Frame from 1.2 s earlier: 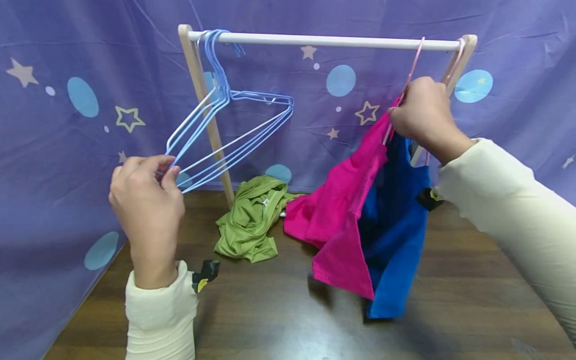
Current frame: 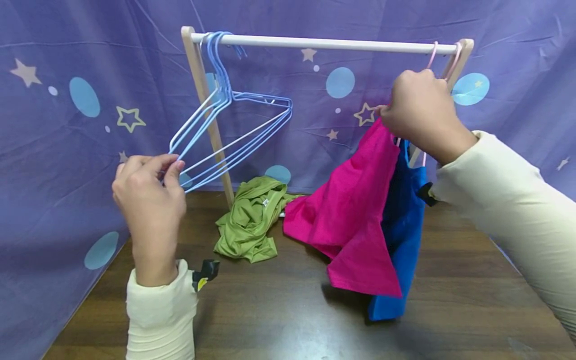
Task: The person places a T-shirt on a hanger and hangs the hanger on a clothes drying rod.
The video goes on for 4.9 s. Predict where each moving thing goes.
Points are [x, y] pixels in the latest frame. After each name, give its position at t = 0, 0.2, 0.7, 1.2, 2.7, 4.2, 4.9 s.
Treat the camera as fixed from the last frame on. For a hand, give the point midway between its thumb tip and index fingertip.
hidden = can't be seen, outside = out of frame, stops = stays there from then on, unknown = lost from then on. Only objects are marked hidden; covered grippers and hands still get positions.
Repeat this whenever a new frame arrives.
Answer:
pink T-shirt: [358, 205] [365, 184] stops
pink hanger: [430, 64] [414, 100] stops
blue wire hanger: [225, 126] [224, 125] [226, 119] [228, 111] [252, 146] [249, 151] [248, 151]
left hand: [171, 157] [169, 157] [168, 157] [171, 159] [182, 176] [177, 181] [174, 180]
right hand: [387, 111] [363, 113] [311, 122] [305, 132] [321, 187] [284, 186] [279, 182]

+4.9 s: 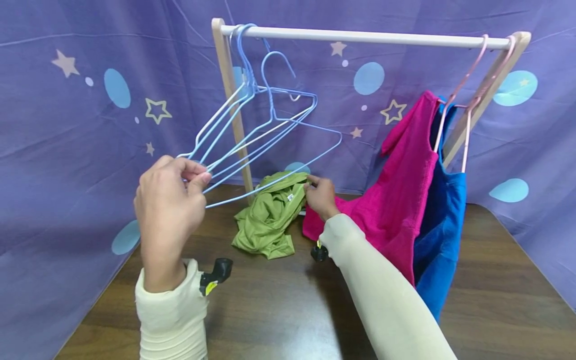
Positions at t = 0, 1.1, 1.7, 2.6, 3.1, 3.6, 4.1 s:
blue wire hanger: [272, 147] [284, 169] [295, 168] [296, 151] [294, 155] [293, 157] [300, 159]
green T-shirt: [269, 214] [283, 209] [283, 209] [288, 205] stops
left hand: [199, 174] [210, 185] [227, 186] [225, 177] [216, 176] [214, 176] [228, 178]
right hand: [299, 180] [344, 170] [338, 161] [330, 142] [334, 145] [332, 149] [324, 143]

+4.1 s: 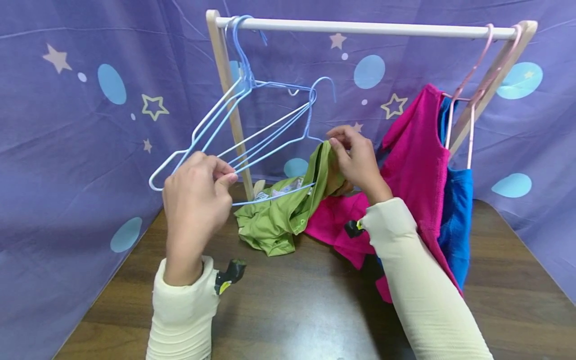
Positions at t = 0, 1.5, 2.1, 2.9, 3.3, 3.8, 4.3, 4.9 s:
blue wire hanger: [299, 156] [302, 158] [307, 153] [316, 144] [320, 144] [325, 145] [337, 146] [344, 149]
green T-shirt: [288, 208] [280, 210] [279, 208] [304, 194] [307, 186] [299, 194] [294, 198] [293, 194]
left hand: [225, 176] [235, 180] [240, 177] [292, 189] [301, 209] [282, 226] [263, 207] [263, 183]
right hand: [323, 139] [312, 149] [313, 144] [322, 143] [324, 142] [329, 145] [341, 149] [350, 156]

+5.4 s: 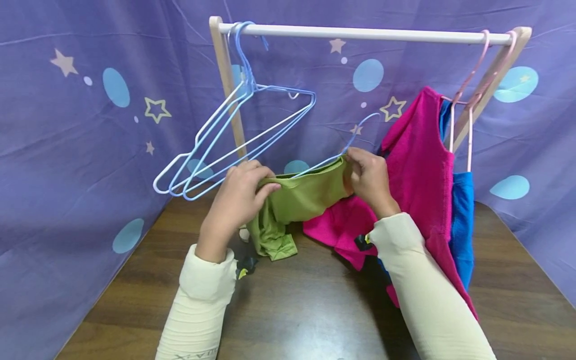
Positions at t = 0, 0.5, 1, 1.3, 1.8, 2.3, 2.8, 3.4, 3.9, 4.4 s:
blue wire hanger: [337, 156] [341, 151] [348, 147] [342, 151] [334, 155] [340, 155] [334, 161] [325, 166] [339, 159] [340, 159]
green T-shirt: [295, 198] [292, 198] [287, 195] [284, 196] [286, 204] [288, 204] [291, 208] [290, 210] [286, 200] [277, 200]
left hand: [271, 185] [261, 183] [240, 179] [236, 179] [258, 182] [262, 180] [269, 182] [279, 180] [263, 166] [253, 171]
right hand: [345, 159] [345, 150] [353, 154] [346, 157] [338, 155] [342, 153] [336, 161] [328, 166] [338, 160] [338, 160]

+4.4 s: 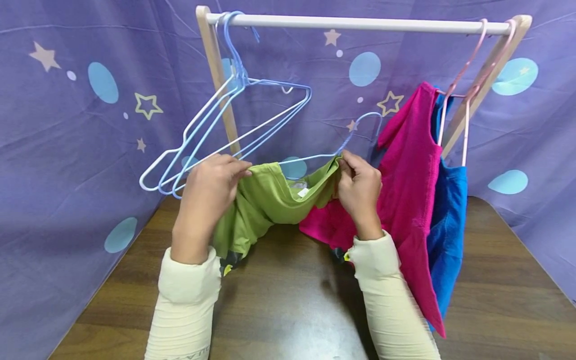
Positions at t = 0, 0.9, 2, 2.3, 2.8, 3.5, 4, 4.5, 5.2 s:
blue wire hanger: [335, 155] [305, 158] [283, 152] [283, 155] [295, 158] [281, 149] [276, 144] [275, 142] [295, 149]
green T-shirt: [270, 198] [269, 198] [257, 194] [256, 197] [259, 198] [254, 193] [251, 190] [253, 190] [264, 194]
left hand: [245, 169] [250, 168] [224, 166] [221, 166] [236, 167] [218, 161] [212, 159] [213, 156] [237, 161]
right hand: [333, 156] [312, 159] [314, 165] [315, 164] [310, 164] [319, 164] [324, 164] [334, 164] [324, 155]

